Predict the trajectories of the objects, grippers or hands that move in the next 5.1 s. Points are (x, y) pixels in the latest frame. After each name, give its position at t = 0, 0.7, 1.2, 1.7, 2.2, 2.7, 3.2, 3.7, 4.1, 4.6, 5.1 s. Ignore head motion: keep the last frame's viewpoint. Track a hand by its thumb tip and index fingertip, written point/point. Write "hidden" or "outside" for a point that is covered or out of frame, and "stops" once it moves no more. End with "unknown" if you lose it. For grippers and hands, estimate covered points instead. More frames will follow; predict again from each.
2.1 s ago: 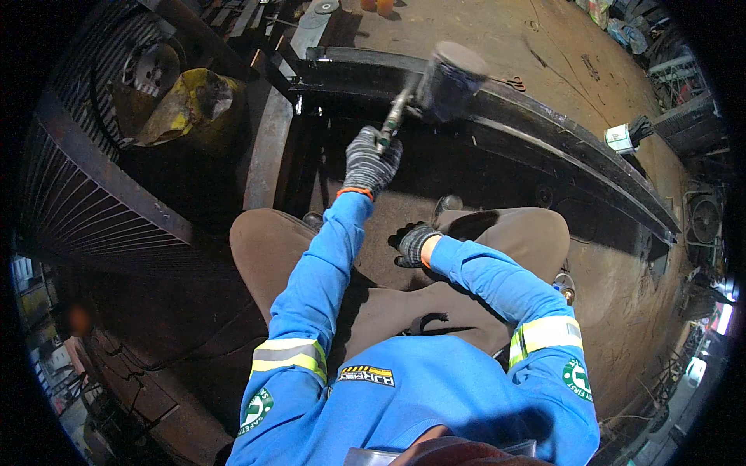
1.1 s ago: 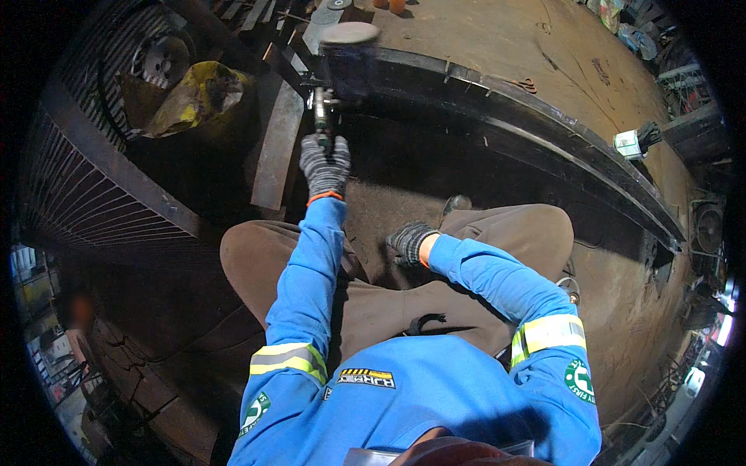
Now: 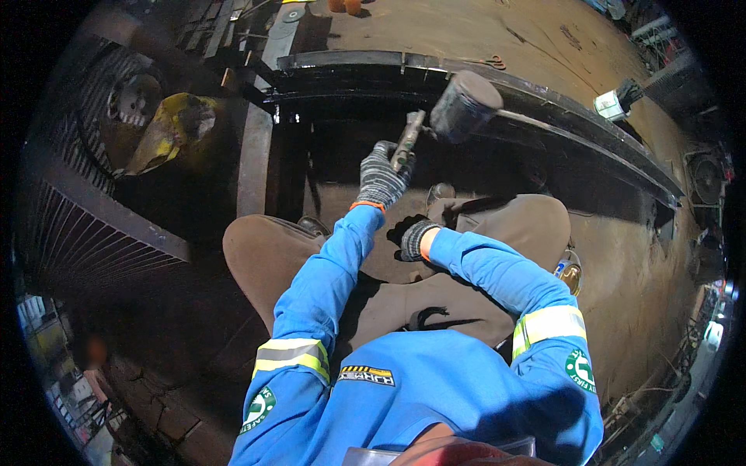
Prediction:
paint spray gun with cup: (449, 116) (208, 120) (205, 131) (215, 128) (229, 121) (265, 122) (270, 108) (343, 105) (461, 159) (384, 119) (250, 113)
long black steel beam: (504, 103) (462, 84) (452, 89) stops
left hand: (409, 159)/(394, 152) (250, 178)/(242, 166) (247, 196)/(242, 184) (247, 191)/(247, 187) (259, 191)/(249, 181) (276, 182)/(266, 176) (278, 162)/(268, 159) (336, 158)/(323, 158) (415, 193)/(403, 182) (360, 170)/(345, 169) (269, 169)/(267, 158)
right hand: (398, 255)/(393, 239) (486, 88)/(486, 54) (483, 95)/(480, 67) (484, 116)/(481, 78) (483, 122)/(482, 83) (446, 150)/(450, 122) (384, 269)/(379, 253) (387, 267)/(380, 246) (392, 267)/(385, 243) (385, 265)/(380, 246) (371, 269)/(366, 253)

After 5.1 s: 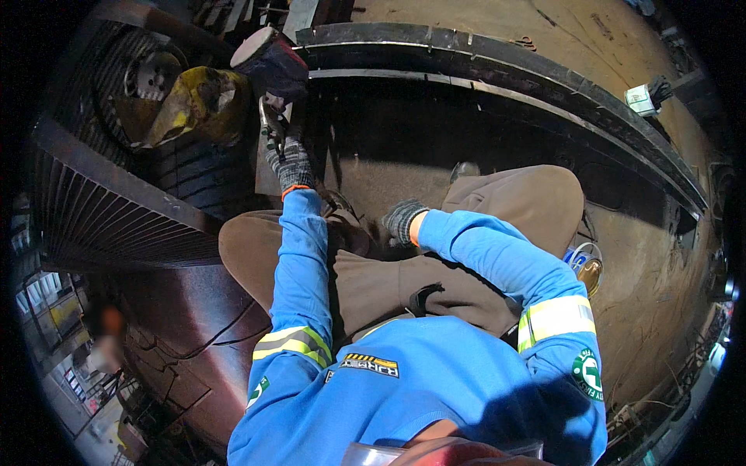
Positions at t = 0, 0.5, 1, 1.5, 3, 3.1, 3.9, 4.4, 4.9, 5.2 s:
paint spray gun with cup: (277, 82) (346, 77) (327, 77) (356, 87) (413, 78) (419, 81) (447, 95) (303, 69) (434, 77) (503, 121)
left hand: (297, 137)/(295, 126) (340, 131)/(326, 130) (328, 132)/(320, 132) (346, 151)/(334, 145) (364, 116)/(363, 120) (375, 121)/(369, 125) (404, 133)/(388, 128) (306, 117)/(304, 127) (398, 126)/(384, 127) (449, 154)/(434, 137)
right hand: (397, 242)/(393, 225) (399, 243)/(394, 227) (360, 189)/(366, 167) (365, 183)/(353, 167) (404, 206)/(404, 189) (403, 207)/(402, 189) (408, 208)/(411, 190) (396, 209)/(398, 191) (410, 207)/(413, 189) (425, 210)/(431, 194)

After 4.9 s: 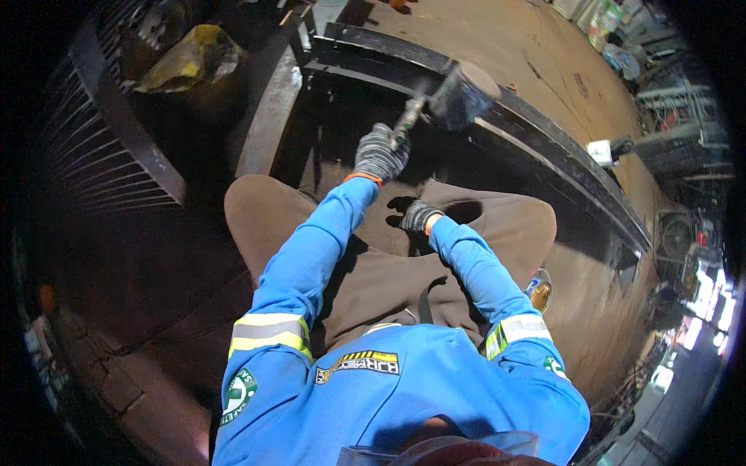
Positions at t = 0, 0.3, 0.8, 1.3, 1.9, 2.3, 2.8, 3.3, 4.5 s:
paint spray gun with cup: (446, 105) (497, 157) (396, 77) (358, 59) (498, 146) (433, 85) (495, 146) (350, 54) (330, 55)
left hand: (401, 142)/(386, 140) (443, 177)/(430, 159) (376, 127)/(358, 128) (350, 108)/(335, 114) (446, 165)/(432, 156) (399, 131)/(386, 130) (441, 166)/(430, 156) (329, 103)/(318, 103) (320, 111)/(305, 117)
right hand: (387, 222)/(389, 205) (400, 226)/(405, 212) (391, 224)/(393, 208) (389, 224)/(392, 207) (400, 227)/(403, 214) (396, 226)/(400, 210) (397, 227)/(401, 212) (381, 222)/(382, 204) (376, 223)/(377, 207)

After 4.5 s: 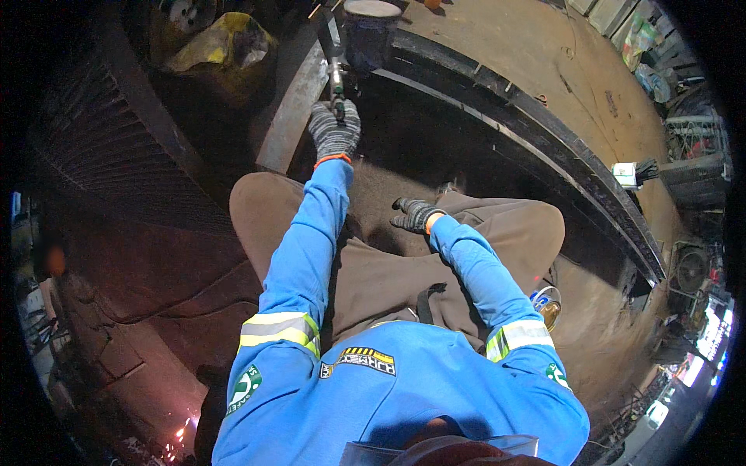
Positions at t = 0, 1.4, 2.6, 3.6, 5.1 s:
paint spray gun with cup: (360, 50) (268, 60) (269, 77) (314, 36) (363, 53)
left hand: (346, 105)/(332, 109) (288, 127)/(286, 118) (298, 154)/(292, 144) (317, 100)/(312, 94) (358, 101)/(347, 99)
right hand: (394, 221)/(397, 206) (524, 106)/(532, 81) (355, 28)/(355, 15) (583, 279)/(588, 262) (542, 144)/(560, 121)

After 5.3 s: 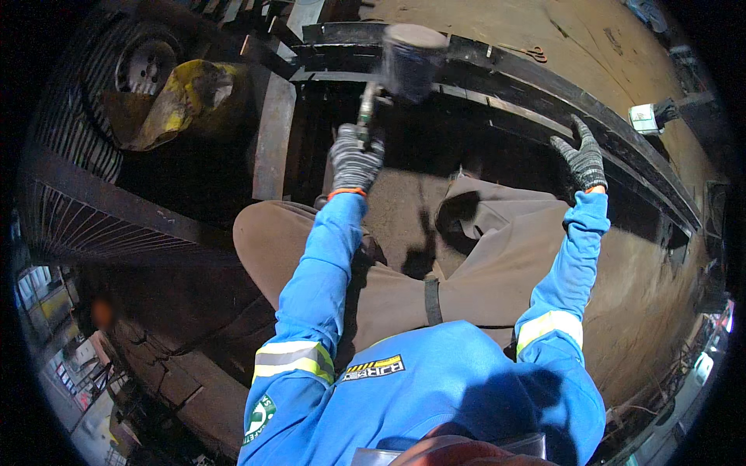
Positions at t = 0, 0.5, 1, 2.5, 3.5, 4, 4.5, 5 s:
paint spray gun with cup: (400, 77) (509, 137) (309, 78) (466, 144) (279, 108) (426, 127) (494, 163) (393, 106)
left hand: (377, 135)/(359, 135) (461, 168)/(446, 152) (311, 136)/(297, 131) (411, 187)/(401, 177) (288, 163)/(278, 157) (384, 185)/(371, 176) (444, 193)/(431, 183) (379, 161)/(363, 164)
right hand: (554, 138)/(574, 115) (568, 157)/(585, 139) (526, 93)/(525, 55) (531, 113)/(539, 73) (509, 112)/(531, 83) (515, 104)/(540, 86) (594, 134)/(610, 137) (566, 117)/(584, 116)

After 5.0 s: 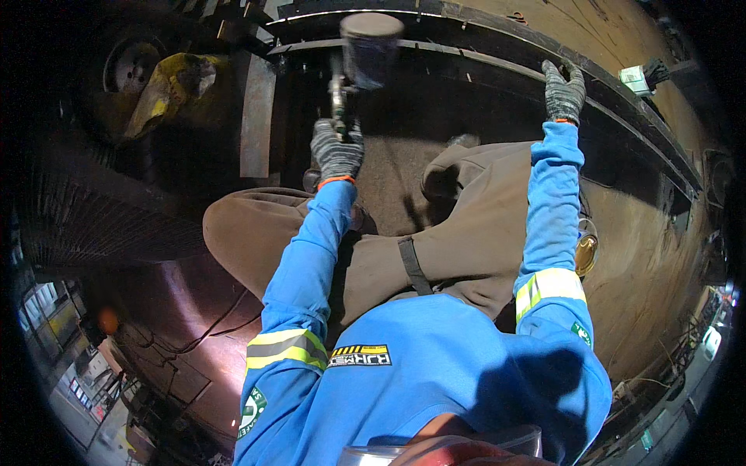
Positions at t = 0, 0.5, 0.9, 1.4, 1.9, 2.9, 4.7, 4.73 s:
paint spray gun with cup: (361, 65) (281, 57) (342, 56) (476, 110) (305, 51) (482, 94) (214, 68) (212, 70)
long black steel beam: (492, 40) (502, 43) (499, 41) (479, 34) (502, 39) (491, 34) (466, 26) (466, 26)
left hand: (353, 120)/(337, 124) (292, 107)/(283, 117) (339, 100)/(322, 111) (424, 134)/(411, 125) (313, 97)/(303, 110) (425, 130)/(416, 118) (247, 132)/(243, 120) (248, 131)/(245, 121)
right hand: (541, 63)/(562, 62) (540, 60)/(557, 58) (542, 60)/(560, 57) (556, 72)/(573, 70) (537, 64)/(554, 60) (568, 75)/(579, 74) (360, 105)/(353, 89) (397, 73)/(393, 57)

